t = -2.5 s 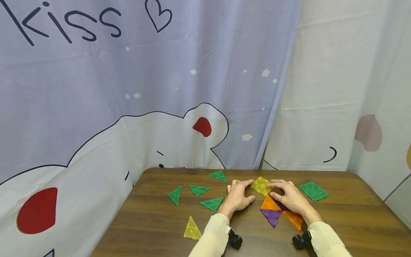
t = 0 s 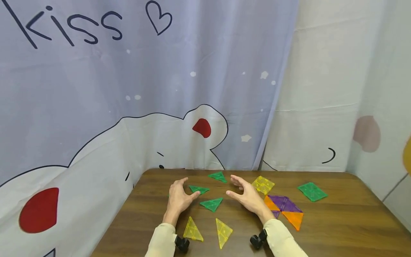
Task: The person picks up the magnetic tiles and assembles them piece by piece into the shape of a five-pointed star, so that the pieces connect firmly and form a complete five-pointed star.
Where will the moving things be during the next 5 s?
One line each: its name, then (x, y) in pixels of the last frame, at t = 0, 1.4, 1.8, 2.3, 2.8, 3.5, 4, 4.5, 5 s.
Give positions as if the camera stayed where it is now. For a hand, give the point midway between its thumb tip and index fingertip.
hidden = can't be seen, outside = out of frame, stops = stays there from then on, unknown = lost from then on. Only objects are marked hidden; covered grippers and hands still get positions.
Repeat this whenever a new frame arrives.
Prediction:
green triangle tile: (218, 176) (218, 179) (218, 180) (216, 183) (215, 185) (219, 181) stops
green triangle tile: (199, 190) (201, 190) (204, 190) (206, 190) (210, 186) (214, 182) stops
left hand: (192, 184) (195, 189) (199, 188) (202, 189) (205, 189) (205, 188) (193, 185) (173, 189) (171, 198)
right hand: (226, 182) (221, 186) (219, 189) (218, 189) (218, 189) (219, 186) (219, 190) (218, 194) (216, 198)

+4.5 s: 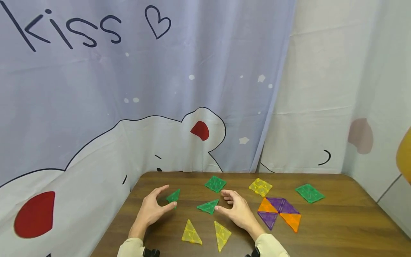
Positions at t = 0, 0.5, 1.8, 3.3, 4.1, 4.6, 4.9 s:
green triangle tile: (174, 196) (174, 198) (191, 203) (197, 205) stops
left hand: (171, 192) (170, 201) (191, 203) (194, 204) (188, 212) (185, 228) (188, 229)
right hand: (216, 197) (214, 201) (207, 203) (210, 200) (217, 210) (217, 218) (216, 223)

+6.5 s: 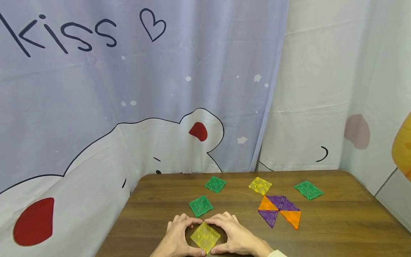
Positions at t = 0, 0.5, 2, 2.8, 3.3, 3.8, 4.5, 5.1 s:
purple and orange tile assembly: (279, 210) (279, 210) (279, 210) (279, 210) (277, 211) (261, 216) stops
left hand: (203, 234) (205, 234) (206, 214) (242, 208) (245, 217) (247, 219) (241, 216) (244, 217)
right hand: (204, 234) (204, 233) (223, 209) (280, 202) (277, 208) (262, 213) (268, 207) (267, 209)

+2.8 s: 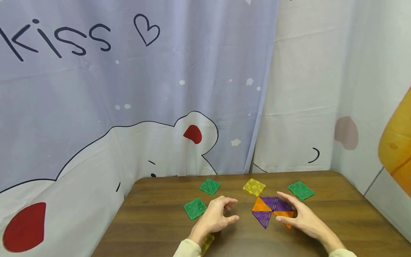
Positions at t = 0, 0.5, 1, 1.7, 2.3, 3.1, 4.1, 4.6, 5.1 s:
purple and orange tile assembly: (272, 211) (270, 212) (255, 217) stops
left hand: (236, 209) (239, 218) (241, 220) (235, 217) (238, 218) (242, 220) (244, 222) (241, 220) (240, 216)
right hand: (273, 202) (271, 208) (256, 214) (261, 208) stops

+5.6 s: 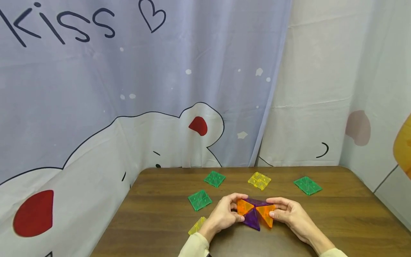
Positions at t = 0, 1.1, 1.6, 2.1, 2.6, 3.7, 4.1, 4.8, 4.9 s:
right hand: (264, 205) (261, 205) (261, 205) (257, 210) (256, 213) (261, 206) (277, 194) (311, 180) (311, 178)

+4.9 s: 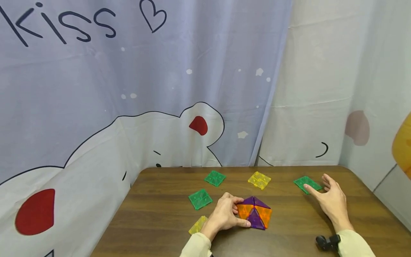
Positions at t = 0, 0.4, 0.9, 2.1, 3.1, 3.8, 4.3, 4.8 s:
purple and orange tile assembly: (254, 213) (254, 213) (254, 213) (247, 216) (249, 221) stops
green square of joined tiles: (308, 184) (308, 185) (307, 186) (294, 207) (289, 212) (284, 213) stops
left hand: (244, 211) (244, 211) (244, 211) (240, 207) (269, 207) (271, 210) (270, 208) (271, 207)
right hand: (311, 178) (306, 181) (303, 183) (296, 202) (285, 208) stops

